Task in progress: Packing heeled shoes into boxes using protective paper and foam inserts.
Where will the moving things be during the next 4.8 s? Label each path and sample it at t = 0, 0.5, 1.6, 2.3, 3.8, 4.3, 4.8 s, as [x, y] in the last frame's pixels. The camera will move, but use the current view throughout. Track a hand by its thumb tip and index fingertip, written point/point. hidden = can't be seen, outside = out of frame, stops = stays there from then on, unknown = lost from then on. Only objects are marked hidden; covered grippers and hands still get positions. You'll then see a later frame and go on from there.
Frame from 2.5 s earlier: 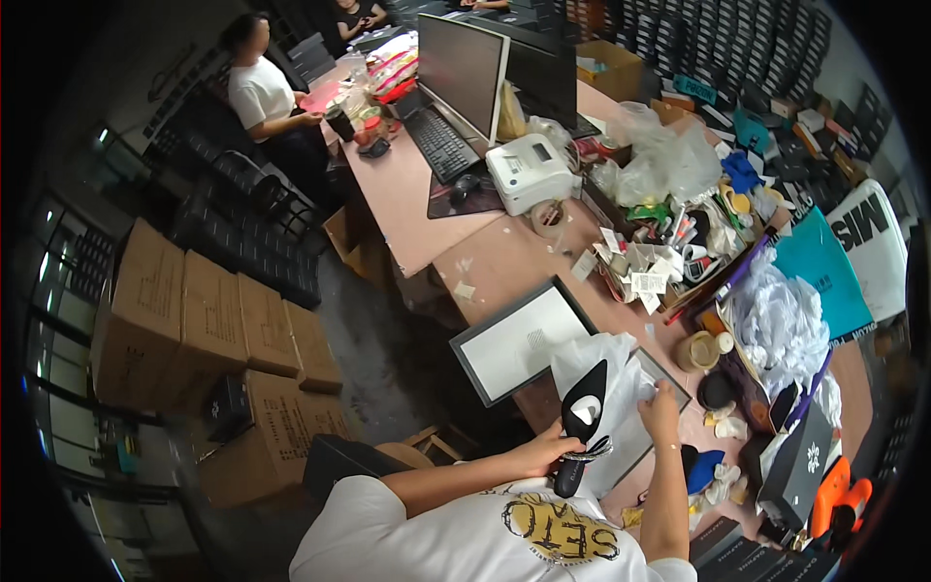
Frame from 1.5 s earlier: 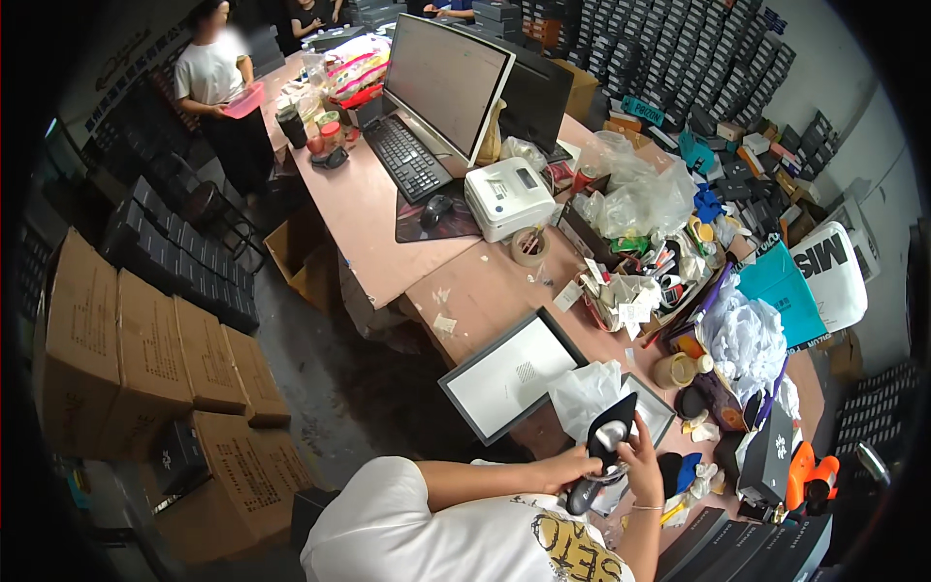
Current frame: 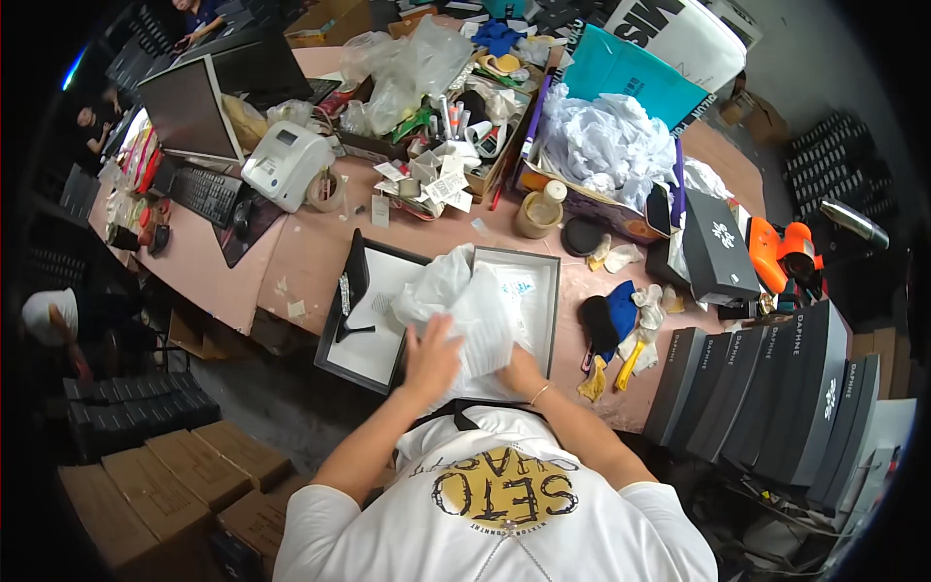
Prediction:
white ribbed foam sheet: [482, 323] [516, 322] [465, 314] [464, 318] [455, 325] stops
white paper tag: [516, 288] hidden [518, 295] [505, 347] [486, 333] [515, 322] [506, 319]
small clear packet of heel tips: hidden hidden hidden [503, 378] [486, 356] [504, 343] [499, 345]
left hand: [465, 363]/[465, 338] [530, 431]/[532, 415] [435, 315]/[433, 304] [419, 315]/[422, 311] stops
right hand: [494, 365]/[497, 348] [576, 378]/[587, 364] [512, 329]/[511, 302] [515, 358]/[512, 338] [483, 346]/[496, 337] [502, 337]/[508, 329] [506, 338]/[516, 328]

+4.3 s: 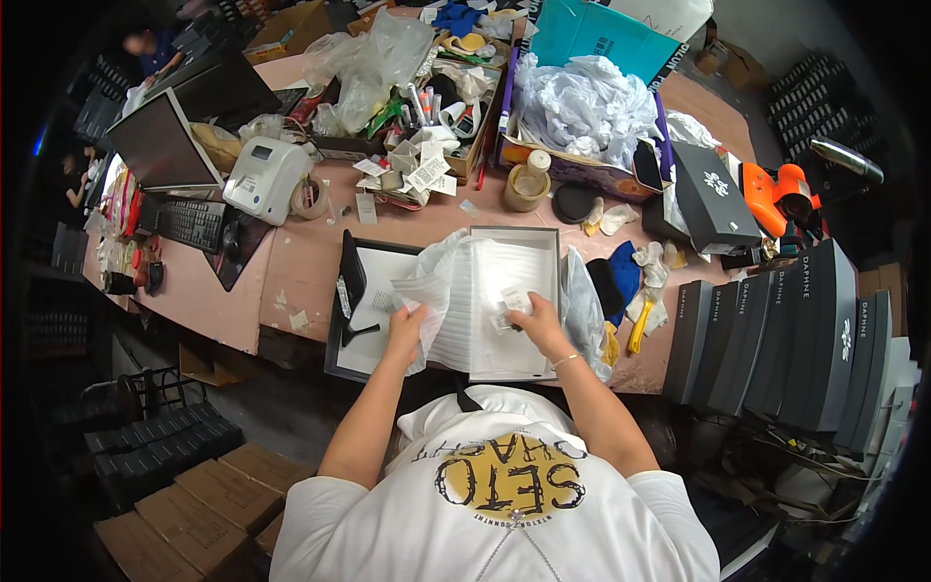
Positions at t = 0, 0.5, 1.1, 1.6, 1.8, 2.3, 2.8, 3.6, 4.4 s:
white ribbed foam sheet: [457, 306] [454, 306] [516, 299] [535, 299] [551, 303] [515, 310] [583, 297] stops
gray shoe box with white interior: [514, 303] [514, 303] [514, 303] [514, 303] [510, 301] [490, 300] [499, 303] [520, 289] [517, 298]
white paper tag: [515, 300] [504, 297] [529, 280] [523, 276] [523, 276] [523, 276] [523, 276] [523, 276] hidden
small clear packet of heel tips: [508, 323] [502, 325] [534, 305] [525, 307] [525, 307] [525, 307] [525, 307] [525, 307] hidden
left hand: [424, 309]/[428, 305] [424, 310]/[428, 305] [414, 301]/[418, 299] [480, 329]/[469, 296] [482, 307]/[466, 289] [449, 298]/[443, 279] [455, 383]/[453, 371] [488, 309]/[460, 304] [497, 299]/[494, 279]
right hand: [506, 316]/[511, 307] [510, 317]/[519, 305] [527, 303]/[536, 269] [460, 345]/[461, 307] [515, 340]/[524, 304] [517, 318]/[534, 308] [575, 356]/[587, 331] [574, 342]/[584, 335] [597, 346]/[591, 319]

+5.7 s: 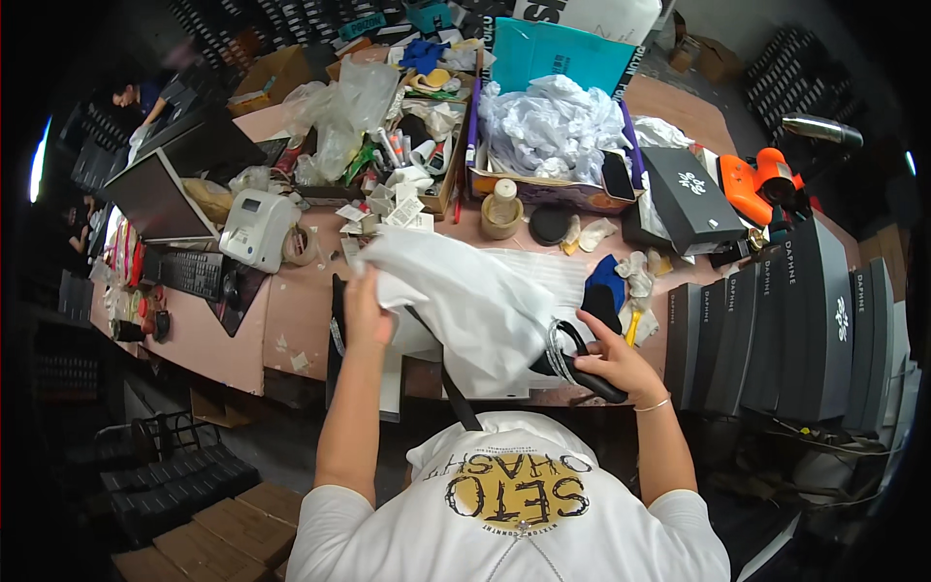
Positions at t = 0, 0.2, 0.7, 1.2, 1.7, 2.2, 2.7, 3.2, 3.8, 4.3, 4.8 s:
black pointed heeled shoe: [564, 359] [596, 315] [481, 341] [462, 360] [450, 355] [446, 360] [457, 328] [440, 353] [435, 366] stops
white fabric shoe bag: [463, 306] [490, 269] [461, 310] stops
crumpled white paper stuffing: hidden hidden [486, 334] [464, 350] [479, 305] [466, 322] stops
white foam toe insert: hidden hidden hidden hidden [444, 346] [491, 313] [478, 295] [478, 295] [478, 295] [479, 299] [435, 380]
left hand: [384, 267]/[391, 260] [478, 331]/[475, 309] [461, 335]/[488, 340] [488, 397]/[457, 357] [462, 385]/[457, 361] [462, 389]/[448, 363] [447, 353]/[450, 338] [426, 327]/[423, 313] [435, 376]/[429, 360] [461, 398]/[443, 366] [463, 411]/[435, 371]
right hand: [576, 359]/[578, 314] [603, 344]/[617, 311] [496, 394]/[495, 372] [466, 358]/[471, 339] [484, 328]/[484, 320] [488, 341]/[484, 326] [430, 343]/[449, 341] [427, 388]/[435, 369] [459, 391]/[450, 377] [492, 301]/[494, 290] [456, 395]/[450, 389]

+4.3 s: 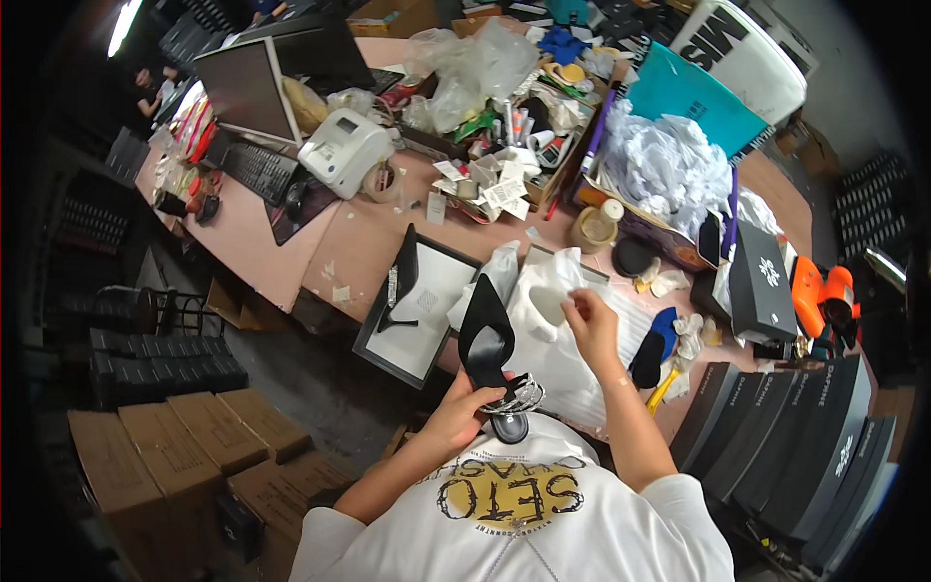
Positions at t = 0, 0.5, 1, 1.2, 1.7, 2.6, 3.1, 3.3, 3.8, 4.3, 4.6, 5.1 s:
black pointed heeled shoe: [404, 271] [404, 271] [404, 271] [404, 271] [404, 271] [404, 271] [404, 271] [404, 271] [404, 271] [404, 271] [404, 270] [536, 340]
black pointed heeled shoe: [489, 349] [483, 348] [492, 357] [488, 355] [487, 351] [526, 335] [478, 327] [484, 328] [495, 323] [568, 335] [570, 334] [591, 354]
crumpled white paper stuffing: [541, 329] [541, 329] [547, 303] [515, 322] [490, 341] [525, 317] hidden hidden hidden hidden hidden hidden
white foam toe insert: [550, 303] [483, 367] [491, 347] [491, 347] hidden hidden hidden hidden hidden hidden hidden hidden
left hand: [501, 393]/[492, 354] [495, 405]/[481, 356] [494, 397]/[491, 364] [494, 388]/[489, 359] [491, 389]/[487, 359] [511, 356]/[522, 344] [472, 320]/[515, 355] [481, 318]/[521, 356] [504, 326]/[534, 347] [487, 348]/[494, 333] [403, 304]/[395, 282] [512, 393]/[524, 378]
right hand: [561, 309]/[566, 300] [498, 388]/[495, 381] [546, 316]/[538, 299] [524, 337]/[519, 319] [537, 339]/[538, 305] [532, 318]/[539, 277] [487, 418]/[485, 382] [490, 412]/[490, 380] [503, 412]/[520, 375] [527, 369]/[537, 356] [550, 378]/[542, 362] [566, 397]/[555, 376]

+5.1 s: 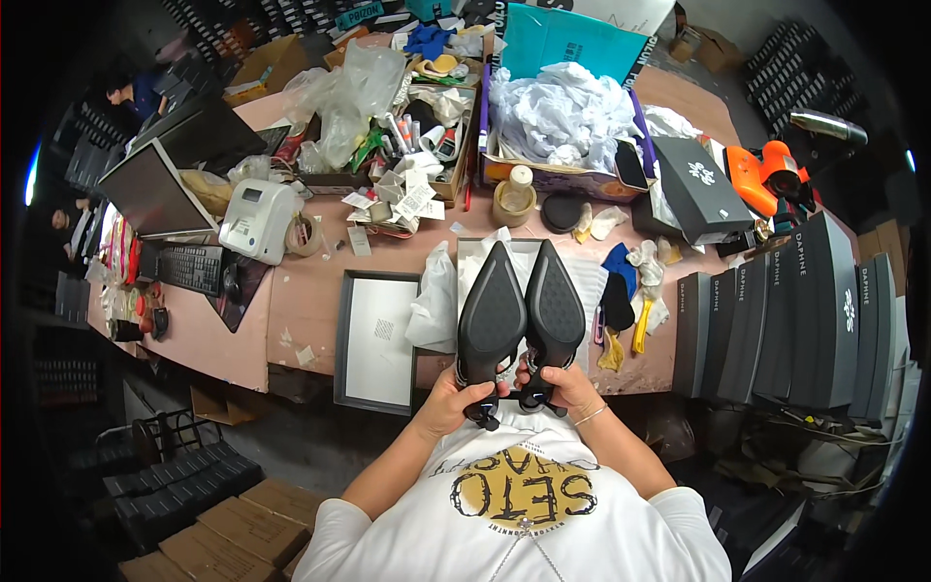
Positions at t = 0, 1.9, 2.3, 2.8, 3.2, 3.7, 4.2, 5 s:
black pointed heeled shoe: [490, 327] [499, 347] [496, 356] [429, 323] [447, 298] stops
black pointed heeled shoe: [553, 320] hidden [515, 278] [515, 278] [490, 302] [480, 310] [519, 333] [471, 322]
black wiping cloth: [617, 303] [508, 334] [496, 347] [533, 311] [590, 253] [564, 211] [540, 330] [513, 378]
left hand: [490, 386]/[496, 367] [482, 312]/[516, 319] [477, 322]/[515, 331] [421, 308]/[428, 292] [490, 352]/[475, 322] [496, 360]/[498, 350] [533, 394]/[535, 386] [451, 324]/[489, 313]
right hand: [544, 370]/[527, 354] [536, 303]/[532, 286] [505, 356]/[508, 349] [530, 299]/[532, 299] [595, 251]/[597, 245] [563, 220]/[560, 209] [542, 334]/[545, 329] [513, 376]/[505, 367]

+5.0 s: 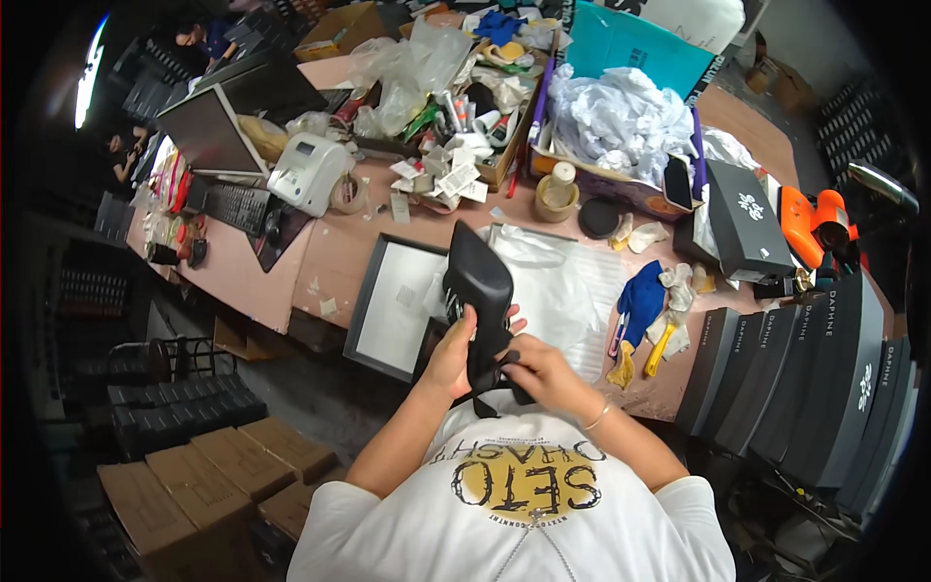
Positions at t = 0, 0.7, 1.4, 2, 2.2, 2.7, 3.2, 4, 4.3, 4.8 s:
black pointed heeled shoe: [480, 303] [484, 279] [570, 295] [658, 347] [652, 337] [627, 329] [587, 374] [554, 308] hidden hidden
white fabric shoe bag: [545, 291] [545, 291] [545, 291] [580, 277] [541, 269] [545, 274] [549, 270] [543, 303] [541, 306] [652, 370]
black wiping cloth: [511, 367] [497, 328] [623, 307] stops
left hand: [463, 302]/[503, 299] [463, 275]/[500, 274] [534, 339]/[534, 330] [515, 290]/[524, 286] [495, 227]/[496, 228] [487, 350]/[496, 328] [516, 279]/[519, 271] [591, 408]/[606, 398] [519, 328]/[508, 293] [587, 408]/[609, 363]
right hand: [511, 365]/[506, 354] [522, 365]/[511, 337] [557, 355]/[545, 350] [675, 384]/[641, 368] [669, 373]/[638, 357] [652, 347]/[616, 338] [638, 413]/[609, 417] [545, 328]/[538, 313] [525, 330]/[528, 310] [658, 369]/[650, 347]

